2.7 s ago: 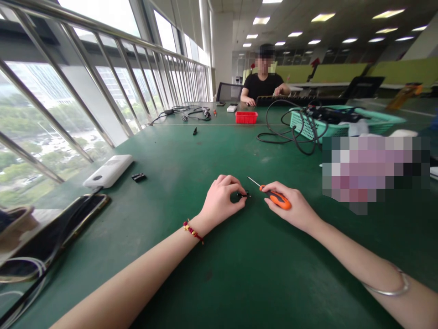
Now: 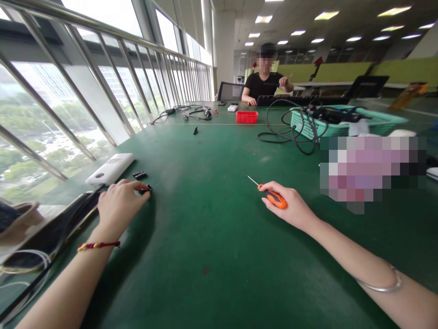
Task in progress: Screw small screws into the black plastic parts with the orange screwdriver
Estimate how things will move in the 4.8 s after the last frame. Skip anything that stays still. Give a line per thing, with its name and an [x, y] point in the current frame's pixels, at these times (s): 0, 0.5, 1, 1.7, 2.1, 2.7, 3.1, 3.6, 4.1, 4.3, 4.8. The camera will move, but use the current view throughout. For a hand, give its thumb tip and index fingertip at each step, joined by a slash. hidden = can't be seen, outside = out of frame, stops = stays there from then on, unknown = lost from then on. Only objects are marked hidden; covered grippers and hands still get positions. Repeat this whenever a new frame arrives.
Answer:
small black plastic part: [146, 189] [146, 189] [144, 189] [142, 189] [146, 186] [251, 198] [246, 199] stops
right hand: [264, 201]/[262, 194] [264, 201]/[261, 195] [264, 201]/[262, 195] [264, 201]/[262, 195] [264, 201]/[261, 195] [258, 200]/[255, 197] [256, 202]/[254, 201] stops

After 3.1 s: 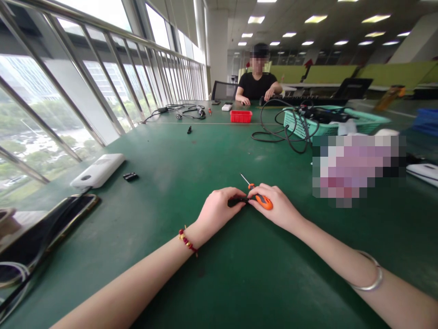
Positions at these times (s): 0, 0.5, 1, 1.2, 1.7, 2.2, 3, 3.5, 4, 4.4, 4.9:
orange screwdriver: [258, 194] [258, 193] [259, 193] [259, 193] [258, 193] [259, 196] [293, 179] [288, 183] [287, 182] [274, 171] [278, 174]
right hand: [251, 201]/[249, 200] [250, 201]/[250, 201] [251, 202]/[251, 201] [250, 201]/[252, 202] [251, 202]/[251, 202] [252, 202]/[251, 200] [289, 173]/[292, 177] [282, 179]/[285, 181] [282, 174]/[285, 181] [268, 165]/[273, 164] [272, 170]/[276, 165]

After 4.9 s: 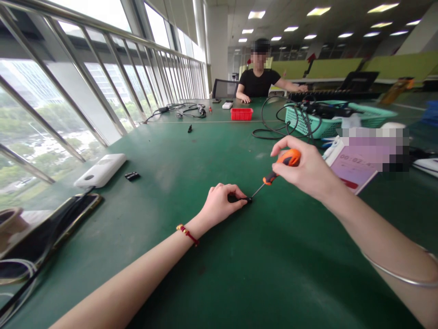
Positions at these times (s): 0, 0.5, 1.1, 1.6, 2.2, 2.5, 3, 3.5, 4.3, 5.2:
orange screwdriver: [277, 170] [272, 170] [277, 174] [275, 171] [270, 168] [272, 169] [271, 170] [268, 170] [272, 172] [263, 175]
right hand: [272, 166]/[275, 161] [266, 165]/[272, 158] [262, 159]/[269, 158] [262, 162]/[271, 165] [261, 169]/[268, 160] [260, 166]/[268, 164] [260, 170]/[266, 162] [259, 172]/[263, 163] [261, 168]/[269, 174] [255, 173]/[263, 178]

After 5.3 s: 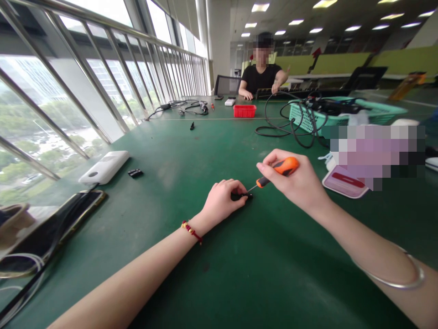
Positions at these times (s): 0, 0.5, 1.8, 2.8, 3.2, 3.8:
orange screwdriver: [272, 175] [266, 172] [261, 162] [259, 163] [253, 158] [257, 160]
small black plastic part: [242, 195] [242, 195] [239, 183] stops
left hand: [245, 199]/[244, 197] [245, 199]/[244, 197] [241, 186]/[242, 185] stops
right hand: [257, 168]/[266, 174] [252, 164]/[262, 168] [247, 153]/[257, 154] [249, 159]/[252, 159] [244, 163]/[251, 148] [241, 160]/[252, 151]

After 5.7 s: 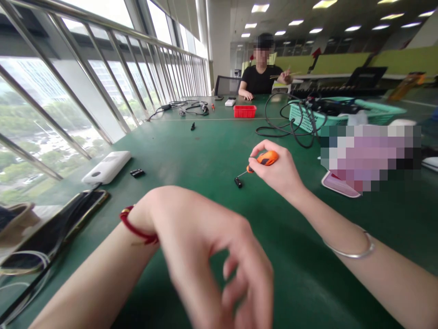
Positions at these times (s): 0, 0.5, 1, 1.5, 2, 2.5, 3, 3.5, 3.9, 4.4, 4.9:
orange screwdriver: [258, 164] [271, 165] [271, 176] [266, 178] [256, 181] [257, 182] [261, 179] stops
small black plastic part: [238, 183] [238, 182] [232, 181] [241, 183] [245, 185] [247, 183] [246, 188] [247, 186] [201, 183] [165, 190] [165, 189]
left hand: [249, 258]/[248, 257] [247, 185]/[233, 182] [236, 182]/[232, 183] [241, 182]/[242, 183] [243, 185]/[244, 185] [244, 184]/[244, 184] [245, 192]/[245, 190] [246, 189]/[247, 190] [200, 187]/[201, 190] [163, 192]/[162, 193] [162, 189]/[160, 189]
right hand: [251, 162]/[256, 161] [265, 162]/[270, 167] [264, 179]/[267, 176] [258, 182]/[257, 179] [250, 188]/[248, 184] [250, 189]/[249, 184] [257, 187]/[253, 183] stops

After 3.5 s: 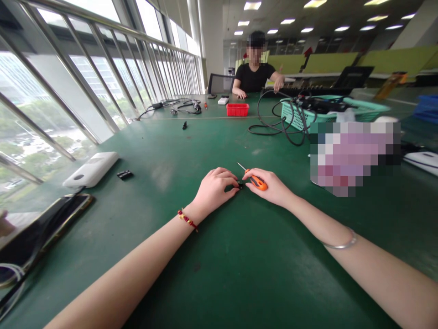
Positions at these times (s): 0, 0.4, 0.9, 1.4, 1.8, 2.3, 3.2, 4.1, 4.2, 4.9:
orange screwdriver: [253, 177] [254, 178] [253, 179] [252, 180] [252, 180] [258, 173] [253, 156] [247, 156] stops
small black plastic part: [239, 186] [191, 184] [154, 192] [154, 191] [151, 191] [221, 187] [235, 188] stops
left hand: [238, 189]/[238, 190] [190, 188]/[192, 191] [152, 195]/[150, 196] [151, 192]/[149, 191] [152, 195]/[147, 191] [220, 192]/[219, 190] [236, 192]/[235, 190] stops
right hand: [249, 186]/[245, 183] [249, 187]/[245, 184] [248, 188]/[245, 185] [248, 188]/[244, 185] [248, 188]/[245, 184] [250, 178]/[250, 173] [243, 152]/[252, 154] [235, 150]/[245, 154] [237, 152]/[246, 151] [240, 156]/[248, 148]

